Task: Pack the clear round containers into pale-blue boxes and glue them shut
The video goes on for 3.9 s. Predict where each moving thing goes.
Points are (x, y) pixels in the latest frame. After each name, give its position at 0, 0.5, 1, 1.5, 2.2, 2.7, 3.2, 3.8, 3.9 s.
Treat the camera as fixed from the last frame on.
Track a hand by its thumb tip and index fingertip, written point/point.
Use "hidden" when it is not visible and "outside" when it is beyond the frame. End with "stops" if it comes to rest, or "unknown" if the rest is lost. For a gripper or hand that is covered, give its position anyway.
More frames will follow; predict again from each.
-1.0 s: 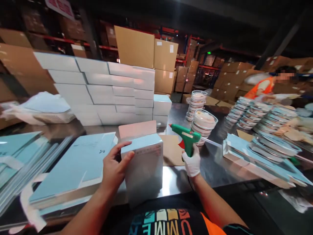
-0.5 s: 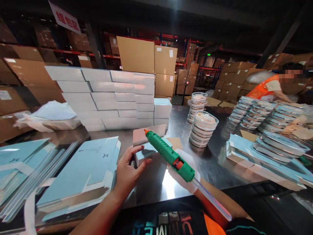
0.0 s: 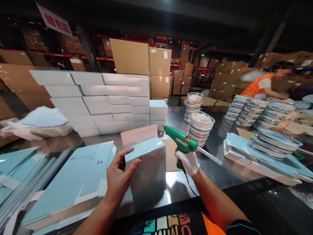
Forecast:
green hot glue gun: (182, 140) (175, 159) (177, 158) stops
pale-blue box: (146, 170) (150, 171) (154, 167) (153, 170) hidden hidden (149, 153) (151, 167) hidden
clear round container: (202, 121) (202, 121) (202, 121) (202, 121) (201, 120) (202, 121) (183, 131) (178, 149) (170, 143)
left hand: (139, 157)/(133, 150) (140, 153)/(136, 148) (146, 160)/(140, 149) (150, 162)/(151, 157) unknown
right hand: (173, 148)/(175, 152) (174, 145)/(173, 148) (166, 162)/(164, 149) (167, 161)/(160, 156) (191, 128)/(196, 117) (206, 119)/(205, 120) (197, 127)/(195, 130) (184, 136)/(186, 141) (178, 135)/(180, 140)

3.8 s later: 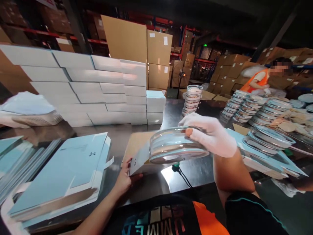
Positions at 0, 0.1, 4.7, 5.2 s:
green hot glue gun: (176, 166) (176, 166) hidden (170, 145)
clear round container: (176, 145) (167, 139) hidden hidden
right hand: (183, 132)/(184, 136) (176, 130)/(179, 135) unknown

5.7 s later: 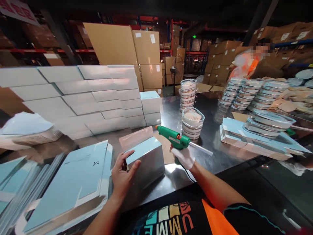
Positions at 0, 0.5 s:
green hot glue gun: (174, 137) (170, 146)
right hand: (169, 147)/(169, 147) (172, 138)/(172, 142)

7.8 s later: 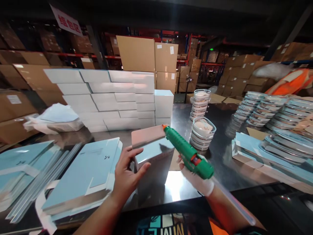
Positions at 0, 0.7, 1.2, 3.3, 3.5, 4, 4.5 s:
green hot glue gun: hidden (186, 139) (185, 165) stops
pale-blue box: (153, 166) (153, 169) (157, 172) (161, 153) (162, 150) (165, 160) (158, 164)
clear round container: (204, 128) (204, 128) (204, 128) (217, 114) (205, 117) hidden hidden
left hand: (147, 160)/(141, 150) (143, 157)/(138, 149) (145, 157)/(141, 149) (146, 168)/(141, 151) (148, 168)/(141, 152) (156, 181)/(153, 167) (151, 175)/(150, 167)

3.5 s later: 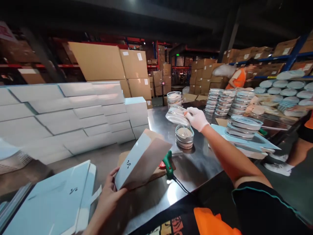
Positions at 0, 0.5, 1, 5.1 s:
pale-blue box: (142, 159) (147, 168) (138, 176) (143, 182)
left hand: (128, 184)/(118, 168) (140, 194)/(135, 180) (131, 190)/(130, 181) unknown
right hand: (186, 113)/(185, 115) (155, 157)/(151, 138) (149, 168)/(145, 162) (150, 180)/(149, 171)

